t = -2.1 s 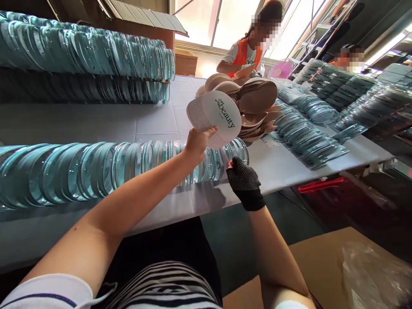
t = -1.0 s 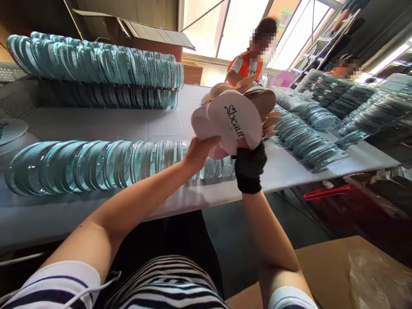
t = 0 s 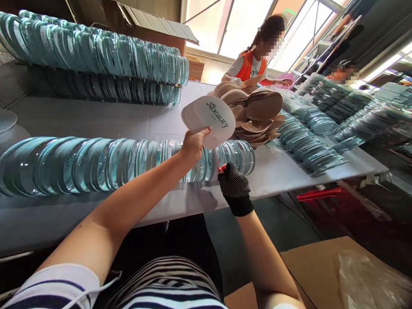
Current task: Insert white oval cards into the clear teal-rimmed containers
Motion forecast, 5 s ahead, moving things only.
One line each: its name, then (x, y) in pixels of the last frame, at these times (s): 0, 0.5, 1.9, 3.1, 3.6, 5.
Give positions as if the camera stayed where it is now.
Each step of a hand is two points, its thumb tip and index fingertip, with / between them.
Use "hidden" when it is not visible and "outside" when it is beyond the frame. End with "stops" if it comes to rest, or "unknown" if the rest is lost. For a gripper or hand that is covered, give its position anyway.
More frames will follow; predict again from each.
stack of white oval cards: (209, 121) (208, 121) (196, 115) (195, 120) (189, 120) (174, 114)
white oval beauty card: hidden hidden hidden hidden (203, 118) (192, 164)
left hand: (212, 127)/(207, 121) (211, 128)/(207, 122) (200, 128)/(195, 122) (198, 127)/(193, 118) (199, 131)/(194, 126) (179, 123)/(175, 115)
right hand: (223, 169)/(222, 171) (215, 170)/(210, 170) unknown

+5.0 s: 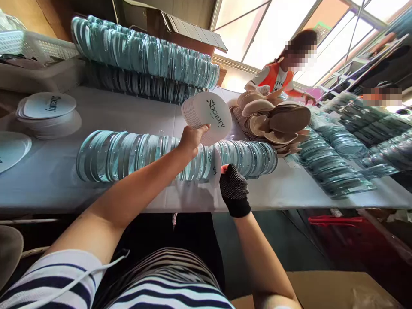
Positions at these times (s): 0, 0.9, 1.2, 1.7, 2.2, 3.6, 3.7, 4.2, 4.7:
stack of white oval cards: (207, 118) (203, 115) (200, 119) (198, 127) (197, 121) (192, 121) (192, 122) (199, 124) (183, 113)
white oval beauty card: hidden hidden hidden (222, 129) (226, 186) hidden hidden hidden hidden
left hand: (211, 127)/(207, 119) (204, 122)/(199, 112) (203, 129)/(199, 119) (216, 141)/(212, 135) (200, 129)/(194, 119) (196, 126)/(189, 116) (196, 127)/(190, 116) (203, 134)/(197, 125) (190, 128)/(187, 119)
right hand: (225, 171)/(223, 174) (228, 168)/(227, 174) (225, 172)/(217, 167) (232, 144)/(235, 133) (236, 191)/(236, 181) (212, 171)/(211, 175) (210, 176)/(206, 175) (232, 142)/(233, 130) unknown

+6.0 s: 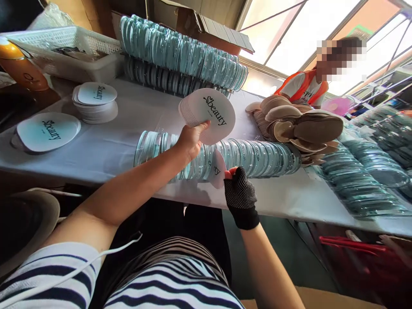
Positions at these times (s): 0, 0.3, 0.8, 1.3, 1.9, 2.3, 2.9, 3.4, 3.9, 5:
stack of white oval cards: (207, 115) (207, 115) (209, 115) (197, 114) (182, 107) (182, 108) (178, 108) (170, 109) (159, 104) (156, 104)
white oval beauty card: (218, 168) (214, 160) hidden hidden hidden hidden hidden hidden hidden hidden
white oval beauty card: hidden hidden hidden (221, 112) (201, 168) (199, 161) hidden hidden hidden hidden
white oval beauty card: hidden hidden hidden hidden hidden hidden hidden (204, 106) (185, 176) hidden
left hand: (211, 121)/(205, 108) (211, 121)/(205, 108) (214, 123)/(208, 112) (213, 127)/(209, 124) (187, 114)/(182, 101) (185, 114)/(181, 101) (184, 114)/(179, 101) (184, 119)/(181, 113) (161, 111)/(158, 97) (160, 112)/(155, 97)
right hand: (225, 170)/(227, 169) (218, 165)/(218, 168) (222, 163)/(215, 161) (233, 135)/(234, 127) (205, 179)/(207, 163) (206, 169)/(205, 170) (205, 160)/(204, 159) (214, 131)/(216, 119) (190, 183)/(192, 166) (194, 145)/(195, 140)

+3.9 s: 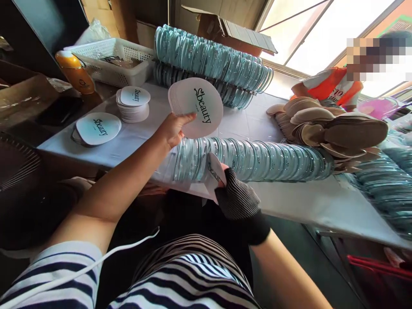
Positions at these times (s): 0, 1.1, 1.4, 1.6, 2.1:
stack of white oval cards: (196, 106) (194, 106) (184, 102) (182, 98) (181, 108)
white oval beauty card: hidden hidden (204, 105) (229, 103) (190, 162)
left hand: (198, 113)/(194, 101) (199, 114)/(193, 101) (202, 114)/(198, 106) (194, 111)/(191, 104) (182, 113)/(180, 103)
right hand: (221, 182)/(221, 166) (227, 146)/(226, 141) (212, 127)/(216, 103) (231, 130)/(235, 111) (191, 174)/(194, 155)

